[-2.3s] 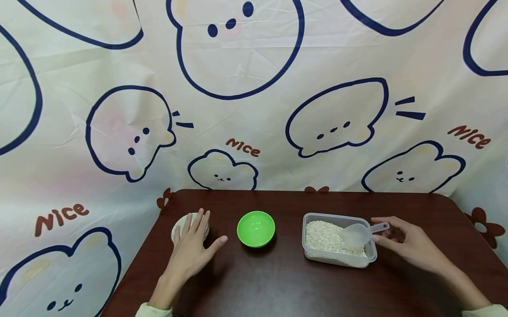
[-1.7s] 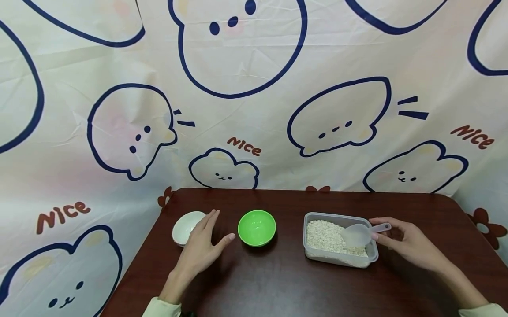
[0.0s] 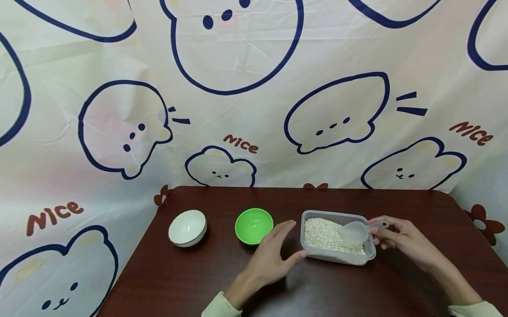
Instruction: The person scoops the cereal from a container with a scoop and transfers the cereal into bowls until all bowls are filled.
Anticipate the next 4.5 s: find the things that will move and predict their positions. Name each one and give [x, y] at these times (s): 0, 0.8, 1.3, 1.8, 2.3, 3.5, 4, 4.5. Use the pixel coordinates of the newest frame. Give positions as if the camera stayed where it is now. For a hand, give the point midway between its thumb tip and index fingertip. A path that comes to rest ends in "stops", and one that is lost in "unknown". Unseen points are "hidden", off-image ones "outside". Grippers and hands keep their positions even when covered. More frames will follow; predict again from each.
translucent plastic scoop: [360, 232] [356, 232] [353, 232] [357, 227] [356, 223] [307, 213] [286, 214] [277, 214]
left hand: [296, 236] [304, 234] [304, 233] [303, 235] [297, 232] [233, 219] [237, 223] [240, 227]
right hand: [364, 226] [360, 226] [357, 225] [364, 223] [366, 221] [316, 211] [293, 209] [283, 209]

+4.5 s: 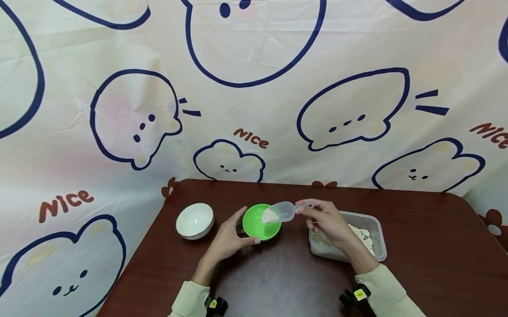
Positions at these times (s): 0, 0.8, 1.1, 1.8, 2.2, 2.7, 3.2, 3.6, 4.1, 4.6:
translucent plastic scoop: [287, 211] [282, 208] [282, 208] [305, 201] [335, 203] [364, 213] [373, 223] [369, 226] [363, 225] [348, 224]
left hand: [248, 222] [249, 223] [249, 224] [245, 220] [247, 213] [277, 219] [299, 227] [308, 232] [313, 233] [313, 233]
right hand: [293, 206] [282, 205] [283, 205] [314, 197] [346, 202] [377, 213] [386, 222] [381, 225] [369, 224] [354, 220]

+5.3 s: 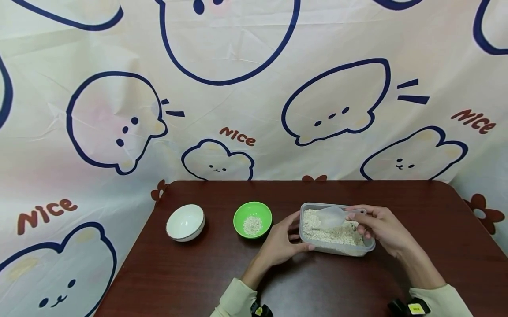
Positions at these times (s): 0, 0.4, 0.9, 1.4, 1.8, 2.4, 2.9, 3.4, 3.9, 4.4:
translucent plastic scoop: [336, 217] [335, 215] [335, 214] [323, 210] [302, 209] [281, 208] [267, 208] [270, 204] [316, 196] [350, 209]
left hand: [304, 227] [303, 228] [294, 223] [274, 216] [252, 214] [237, 216] [232, 215] [234, 216] [253, 218] [285, 224]
right hand: [341, 212] [345, 211] [345, 210] [332, 207] [310, 205] [287, 203] [268, 204] [273, 200] [324, 192] [361, 203]

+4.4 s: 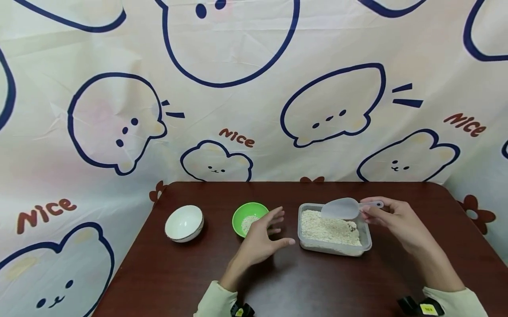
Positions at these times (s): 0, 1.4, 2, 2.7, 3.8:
translucent plastic scoop: [347, 209] [349, 225] [337, 226] [341, 219] [342, 214]
left hand: [284, 224] [301, 226] [303, 226] [302, 227] [294, 223]
right hand: [358, 204] [355, 217] [339, 221] [346, 218] [352, 212]

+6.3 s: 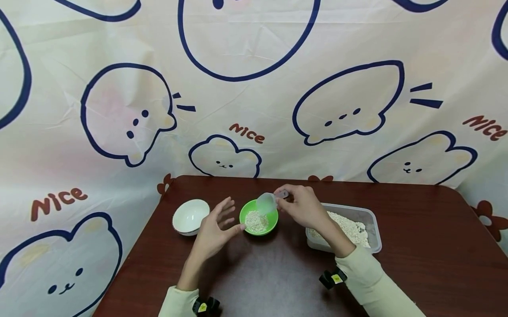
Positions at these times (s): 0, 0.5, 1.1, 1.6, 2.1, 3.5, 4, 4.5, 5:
translucent plastic scoop: [269, 203] [289, 199] [340, 204] [358, 209] [367, 213] [343, 217] [344, 217] [348, 216] [354, 213]
right hand: [269, 199] [292, 196] [351, 200] [369, 207] [377, 208] [346, 213] [348, 213] [355, 212] [363, 211]

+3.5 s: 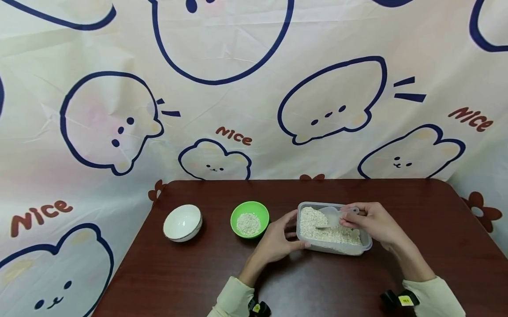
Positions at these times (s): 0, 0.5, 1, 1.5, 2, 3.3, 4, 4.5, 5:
translucent plastic scoop: [333, 216] [334, 216] [337, 215] [344, 211] [347, 210] [320, 204] [280, 204] [269, 207] [264, 206]
left hand: [300, 226] [299, 226] [299, 227] [298, 225] [284, 217] [234, 209] [232, 217] [234, 222] [236, 223]
right hand: [336, 212] [338, 212] [344, 211] [352, 209] [356, 208] [330, 202] [289, 199] [275, 201] [266, 202]

